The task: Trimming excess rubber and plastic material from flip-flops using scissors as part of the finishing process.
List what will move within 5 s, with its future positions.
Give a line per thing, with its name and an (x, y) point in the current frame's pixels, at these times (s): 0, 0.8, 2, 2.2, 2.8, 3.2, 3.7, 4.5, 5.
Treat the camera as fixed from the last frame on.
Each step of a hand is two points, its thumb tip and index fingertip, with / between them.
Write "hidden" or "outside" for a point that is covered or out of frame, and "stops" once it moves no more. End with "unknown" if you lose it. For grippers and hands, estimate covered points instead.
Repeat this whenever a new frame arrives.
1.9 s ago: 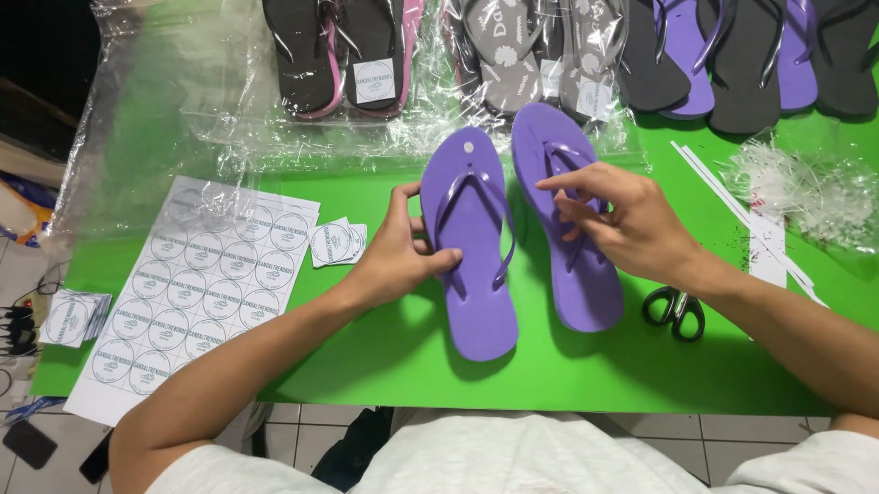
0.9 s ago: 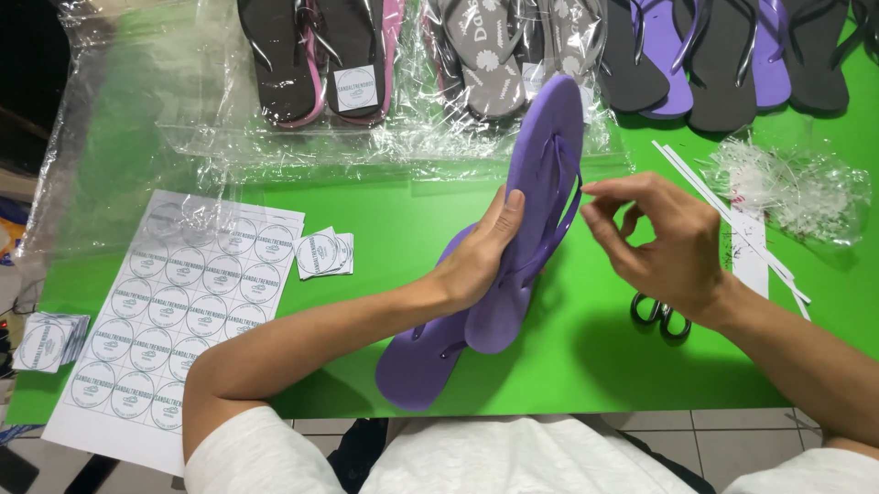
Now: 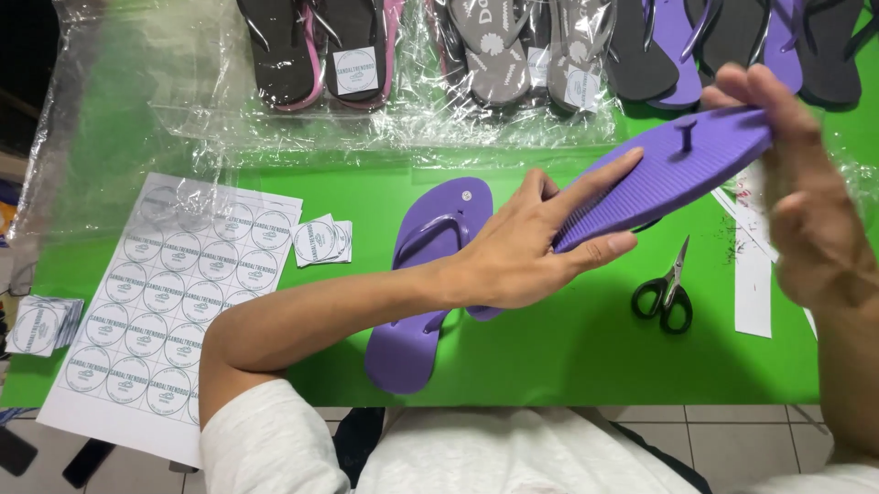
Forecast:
purple flip-flop: (625, 192) (556, 191) (510, 185) (505, 181) (500, 172) (502, 167) (508, 169) (527, 190) (530, 206)
left hand: (622, 238)/(631, 158) (530, 169)/(571, 176) (473, 169)/(505, 167) (480, 168)/(508, 160) (473, 159)/(508, 157) (481, 158)/(501, 147) (485, 166)/(501, 148) (510, 173)/(535, 155) (534, 216)/(550, 199)
right hand: (790, 201)/(748, 85) (580, 261)/(583, 205) (529, 336)/(496, 290) (539, 316)/(516, 276) (524, 324)/(499, 306) (518, 337)/(495, 323) (518, 356)/(484, 337) (569, 250)/(545, 233) (603, 215)/(609, 137)

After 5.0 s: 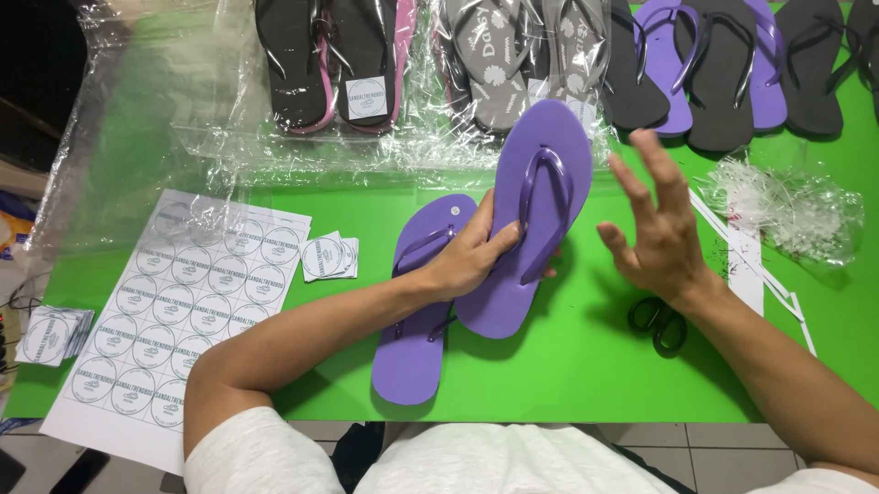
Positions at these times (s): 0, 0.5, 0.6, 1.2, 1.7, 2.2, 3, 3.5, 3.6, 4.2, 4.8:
purple flip-flop: (527, 221) (537, 267) (538, 266) (535, 254) (542, 272) (558, 280) (551, 297) (549, 307) (545, 312) (548, 258) (528, 230)
left hand: (532, 230)/(546, 215) (539, 277)/(556, 238) (539, 278)/(557, 235) (543, 265)/(546, 219) (512, 206)/(531, 231) (510, 201)/(536, 192) (538, 252)/(516, 153) (520, 214)/(543, 179) (514, 204)/(542, 188) (538, 235)/(543, 188) (508, 208)/(523, 197)
right hand: (597, 230)/(602, 158) (602, 234)/(585, 159) (623, 215)/(628, 131) (581, 236)/(602, 159) (573, 259)/(595, 175) (584, 259)/(592, 179) (573, 253)/(571, 253) (561, 267)/(564, 262) (558, 270)/(561, 265) (587, 232)/(585, 226) (598, 232)/(621, 156)

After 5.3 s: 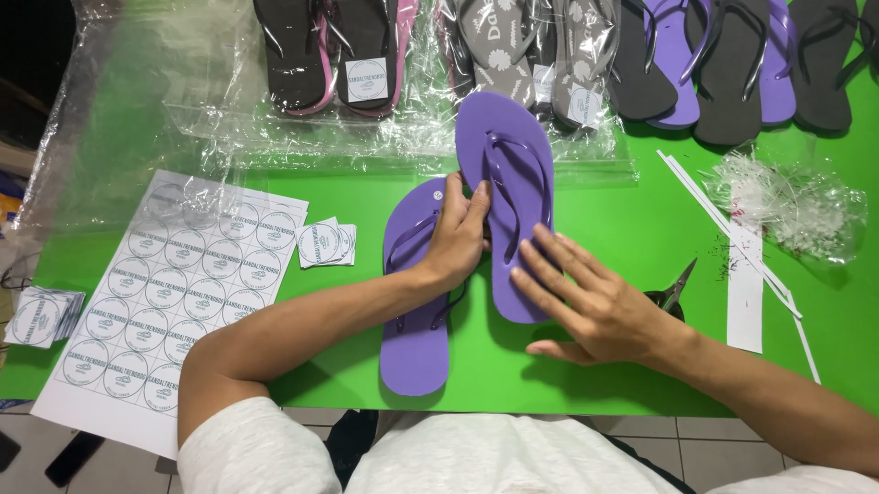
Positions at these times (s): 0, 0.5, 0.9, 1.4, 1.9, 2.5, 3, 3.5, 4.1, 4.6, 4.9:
purple flip-flop with size sticker: (416, 285) (416, 285) (416, 285) (416, 285) (416, 285) (416, 285) (415, 288) (477, 251) (529, 256) (516, 245) (491, 191)
purple flip-flop: (514, 209) (527, 185) (510, 167) (566, 177) (605, 224) (625, 213) (610, 263) (594, 283) (594, 274) stops
left hand: (481, 187)/(487, 184) (501, 185)/(502, 152) (533, 224)/(464, 123) (535, 237)/(508, 143) (548, 289)/(574, 202) (489, 243)/(469, 211) (393, 219)/(411, 223) (477, 206)/(464, 200) (517, 190)/(518, 141) (524, 183)/(521, 184) (491, 132)/(487, 144)
right hand: (522, 347)/(508, 280) (527, 318)/(506, 282) (554, 279)/(562, 251) (564, 326)/(559, 320) (674, 200)/(681, 146) (652, 210)/(676, 175) (607, 227)/(619, 216) (569, 255)/(568, 239) (569, 265)/(574, 224) (535, 306)/(525, 259) (532, 343)/(502, 294)

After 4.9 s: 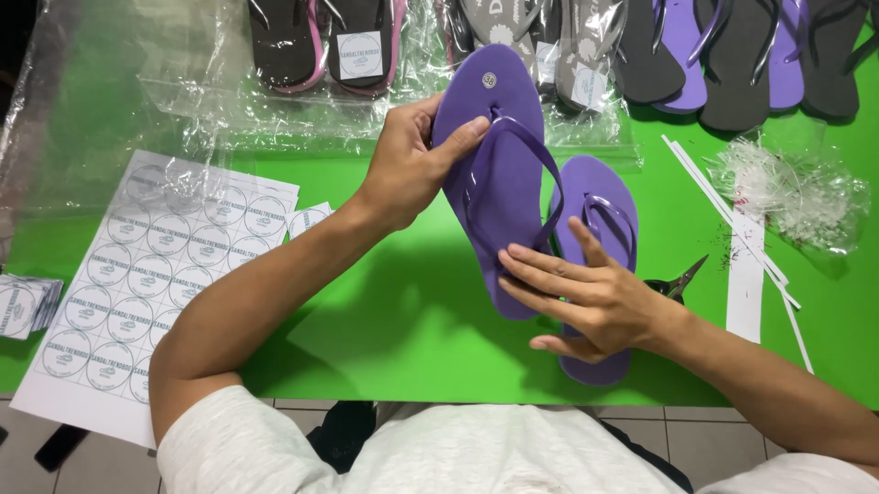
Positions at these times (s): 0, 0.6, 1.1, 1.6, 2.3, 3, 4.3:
purple flip-flop with size sticker: (500, 185) (503, 169) (534, 177) (559, 228) (605, 172) (579, 195) (557, 237)
left hand: (497, 120)/(493, 133) (461, 103)/(467, 94) (480, 126)/(485, 103) (529, 170)/(495, 121) (553, 249)/(562, 213) (555, 267)/(554, 269) (522, 191)/(544, 146)
right hand: (537, 342)/(505, 290) (521, 311)/(533, 270) (550, 272)/(610, 191) (580, 264)/(594, 206) (631, 208)/(642, 167) (606, 226)/(616, 186) (586, 259)/(588, 224)

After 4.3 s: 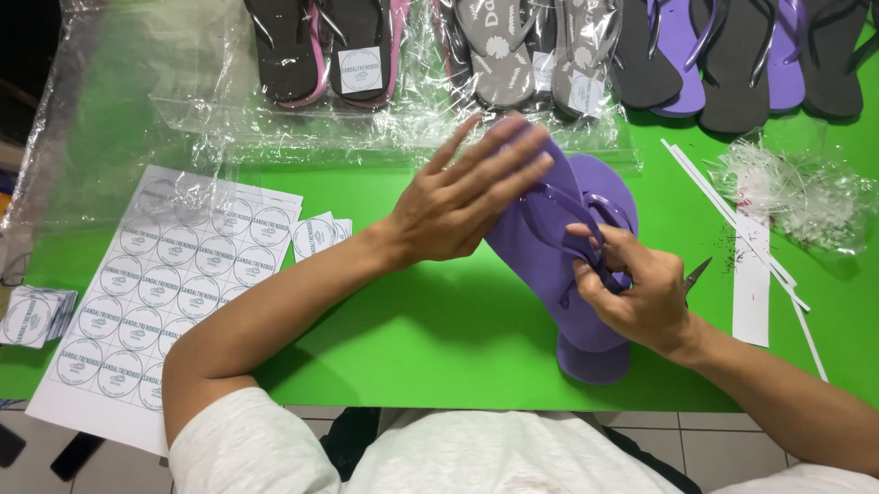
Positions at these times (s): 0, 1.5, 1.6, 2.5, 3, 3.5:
purple flip-flop with size sticker: (549, 240) (523, 270) (520, 264) (487, 191) (485, 192) (458, 226)
purple flip-flop: (597, 269) (597, 269) (597, 269) (597, 269) (597, 269) (570, 282)
left hand: (513, 196)/(533, 151) (514, 244)/(519, 136) (513, 245)/(522, 135) (487, 160)/(452, 90) (484, 163)/(443, 95) (482, 194)/(443, 130)
right hand: (581, 262)/(582, 228) (574, 332)/(531, 258) (575, 294)/(542, 215) (541, 337)/(527, 323) (523, 363)/(499, 355) (601, 217)/(595, 196)

